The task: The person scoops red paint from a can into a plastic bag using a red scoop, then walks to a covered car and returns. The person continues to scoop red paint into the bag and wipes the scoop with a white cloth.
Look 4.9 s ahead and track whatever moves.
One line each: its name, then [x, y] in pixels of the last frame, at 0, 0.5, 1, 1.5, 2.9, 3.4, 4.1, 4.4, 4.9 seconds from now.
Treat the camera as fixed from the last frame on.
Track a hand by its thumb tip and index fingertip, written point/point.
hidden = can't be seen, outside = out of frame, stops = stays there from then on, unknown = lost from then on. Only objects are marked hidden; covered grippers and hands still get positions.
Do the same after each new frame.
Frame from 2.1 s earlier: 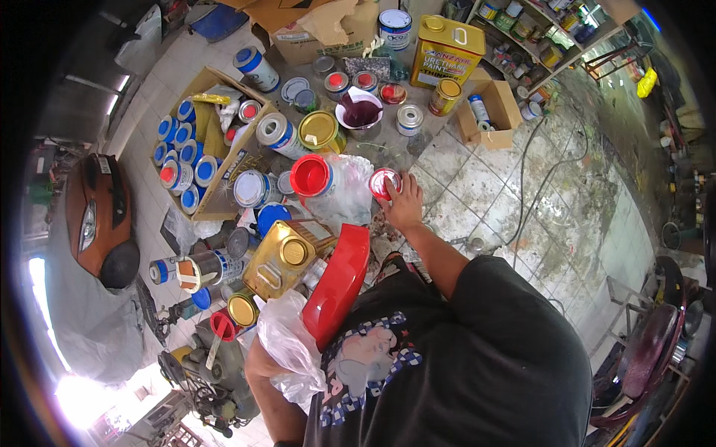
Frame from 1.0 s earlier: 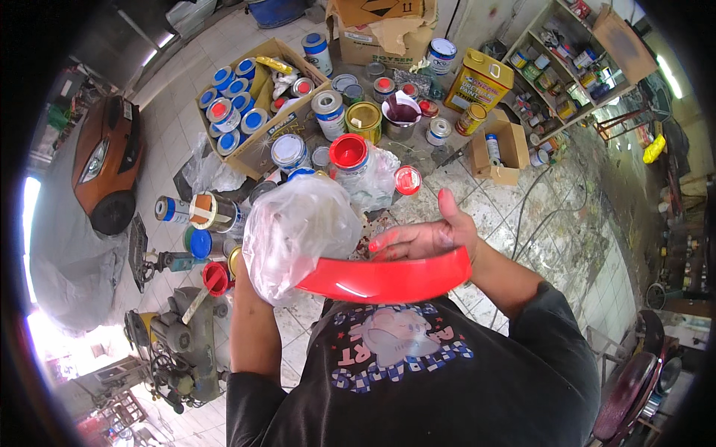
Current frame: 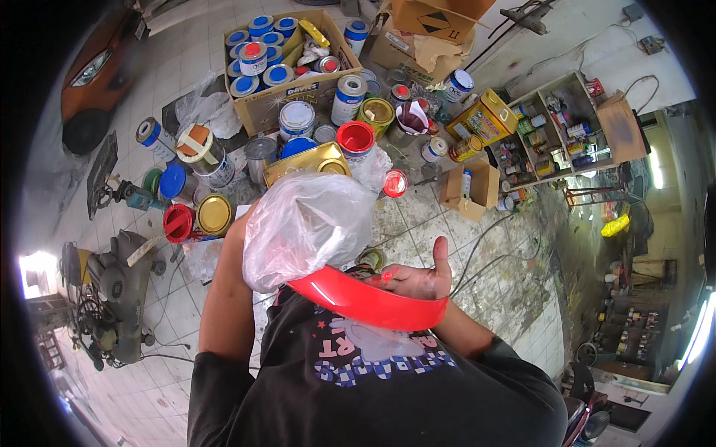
curved red plastic cover: [367, 304] [364, 295] [344, 282] [321, 293] [319, 197] [235, 294] [219, 437] outside outside
translucent plastic bag: [308, 226] [301, 220] [267, 237] [230, 279] [287, 254] [244, 338] [233, 446] outside outside
left hand: [317, 209]/[329, 194] [304, 206]/[315, 191] [263, 216]/[268, 204] [218, 246]/[220, 236] [290, 249]/[289, 236] [224, 338]/[205, 316] outside outside unknown
right hand: [443, 237]/[384, 274] [436, 228]/[374, 268] [392, 191]/[387, 181] [391, 176]/[378, 166] [388, 185]/[370, 182] [263, 263]/[253, 240] [198, 418]/[186, 419] [200, 437]/[194, 445] [142, 429]/[135, 438]

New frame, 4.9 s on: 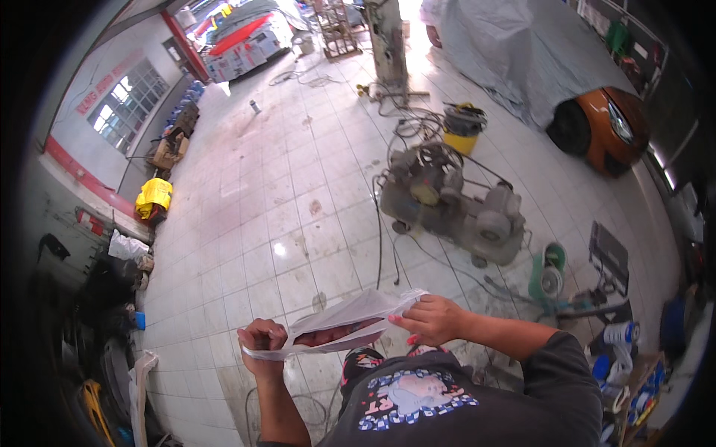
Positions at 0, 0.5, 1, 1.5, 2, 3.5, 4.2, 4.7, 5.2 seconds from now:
curved red plastic cover: [336, 333] [303, 252] [261, 176] hidden hidden hidden [173, 104] [174, 110] hidden
translucent plastic bag: [345, 320] [299, 247] [259, 175] [233, 119] [205, 128] [173, 114] [173, 105] [174, 110] [170, 106]
left hand: [231, 331]/[275, 335] [282, 250]/[288, 257] [245, 192]/[244, 195] [227, 138]/[225, 136] [211, 124]/[214, 127] [173, 113]/[176, 114] [172, 107]/[174, 107] stops
right hand: [410, 339]/[392, 317] [270, 222]/[262, 210] [262, 150]/[263, 148] [209, 125]/[205, 129] [207, 117]/[207, 119] [173, 110]/[174, 110] [172, 104]/[171, 105] [196, 100]/[198, 102] [198, 102]/[200, 103]

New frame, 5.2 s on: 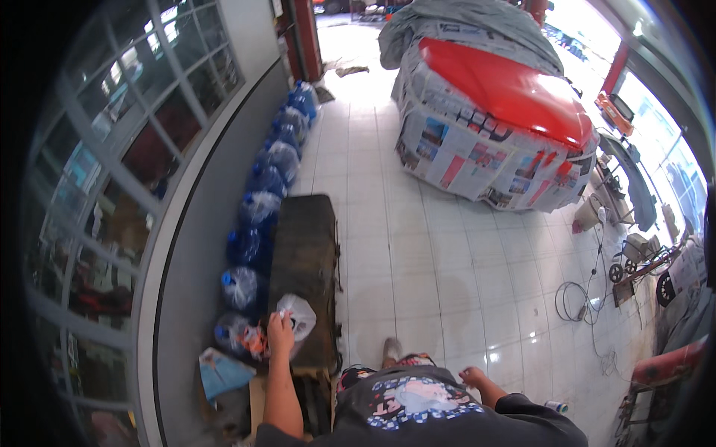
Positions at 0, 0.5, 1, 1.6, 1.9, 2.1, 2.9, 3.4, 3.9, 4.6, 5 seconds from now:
curved red plastic cover: hidden hidden hidden hidden hidden [344, 52] [344, 27] [346, 24] [351, 19] [339, 16] [331, 14]
translucent plastic bag: [296, 317] [346, 211] [343, 130] [339, 78] [343, 65] [346, 52] [345, 27] [346, 24] [351, 19] [339, 16] [331, 13]
left hand: [286, 311]/[289, 314] [333, 200]/[341, 200] [340, 121]/[348, 123] [329, 81]/[329, 83] [333, 63]/[335, 61] [334, 47]/[336, 45] [340, 28]/[341, 27] [348, 24]/[346, 25] [348, 19]/[348, 20] [340, 16]/[339, 16] [328, 14]/[328, 13]
right hand: [456, 371]/[460, 377] [350, 182]/[340, 188] [350, 116]/[339, 122] [332, 72]/[331, 76] [338, 52]/[338, 54] [339, 41]/[336, 43] [352, 26]/[352, 26] [350, 20]/[350, 20] [349, 18]/[348, 17] [341, 15]/[341, 14] [329, 13]/[328, 14]

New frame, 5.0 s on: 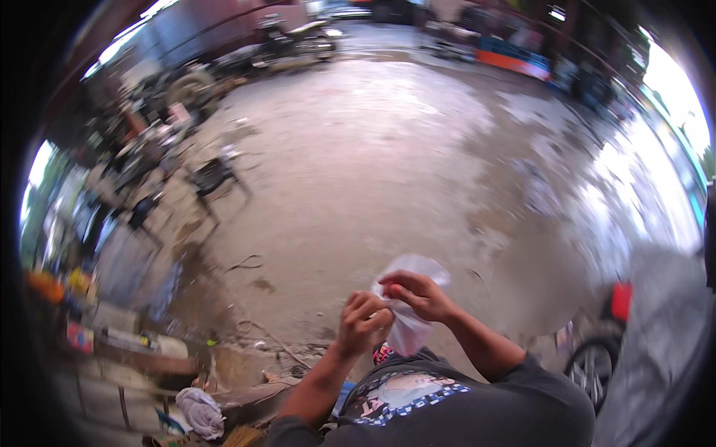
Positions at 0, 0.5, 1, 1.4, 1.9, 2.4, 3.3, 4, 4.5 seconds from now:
curved red plastic cover: [409, 330] [288, 198] [245, 145] [227, 156] [214, 165] hidden hidden hidden hidden
translucent plastic bag: [412, 304] [250, 167] [242, 141] [232, 130] [214, 164] hidden hidden hidden hidden
left hand: [389, 314]/[383, 319] [258, 176]/[255, 172] [235, 145]/[232, 148] [226, 139]/[226, 141] [212, 167]/[212, 169] [223, 163]/[222, 163] [396, 255]/[402, 265] outside unknown
right hand: [391, 290]/[383, 284] [261, 174]/[260, 175] [242, 131]/[240, 129] [223, 125]/[220, 124] [297, 144]/[300, 145] [233, 200]/[241, 200] [277, 328]/[277, 330] outside outside

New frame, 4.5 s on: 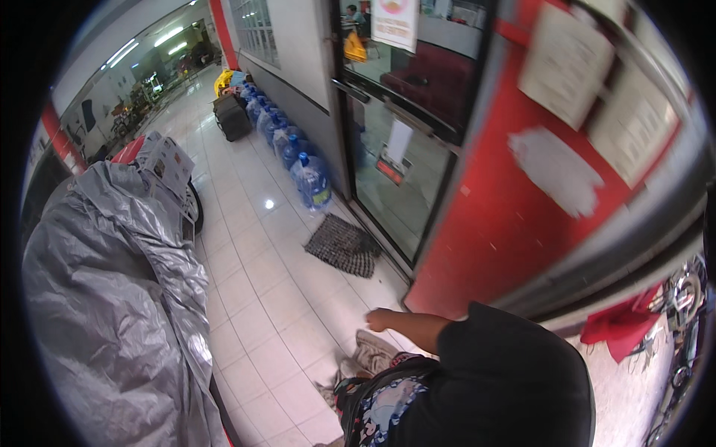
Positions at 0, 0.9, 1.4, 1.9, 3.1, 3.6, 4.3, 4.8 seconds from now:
left hand: outside [219, 290]/[223, 297] [197, 170]/[197, 173] [194, 181]/[192, 184] [158, 155]/[159, 159] [144, 172]/[145, 176] [119, 193]/[121, 196] [104, 225]/[108, 226]
right hand: [368, 332]/[370, 328] [261, 154]/[264, 156] [277, 174]/[279, 173] [244, 135]/[247, 135] [187, 128]/[189, 128] [149, 153]/[151, 153] [129, 170]/[130, 170] [127, 175]/[129, 175]

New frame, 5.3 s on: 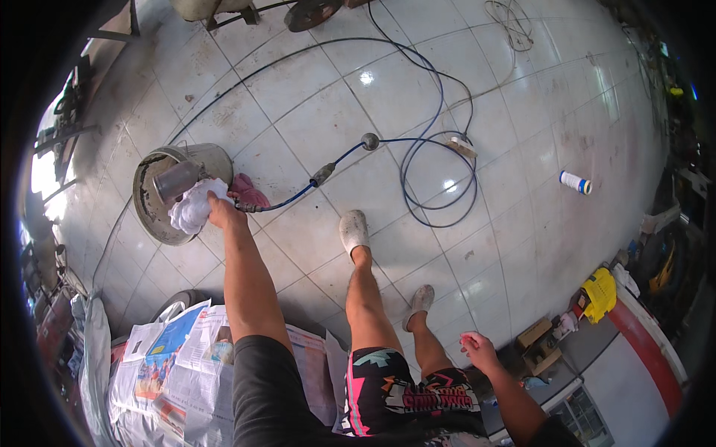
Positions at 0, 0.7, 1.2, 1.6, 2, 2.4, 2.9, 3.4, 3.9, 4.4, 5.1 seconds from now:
spray gun wrapped in white cloth: [195, 201] [345, 164] hidden hidden hidden hidden hidden hidden hidden hidden hidden
air hose with coupler: [403, 141] [400, 189] [564, 226] [636, 214] [677, 156] [684, 135] [685, 117] hidden hidden hidden hidden
spray gun cup lid: [160, 187] [407, 83] hidden hidden hidden hidden hidden hidden hidden hidden hidden
left hand: [206, 192]/[215, 190] [349, 192]/[328, 181] [703, 197]/[693, 180] [694, 183]/[689, 172] unknown
right hand: [464, 342]/[462, 337] [513, 342]/[510, 337] [630, 260]/[628, 249] [687, 203]/[683, 189] [701, 160]/[695, 156] [693, 135]/[689, 130] unknown

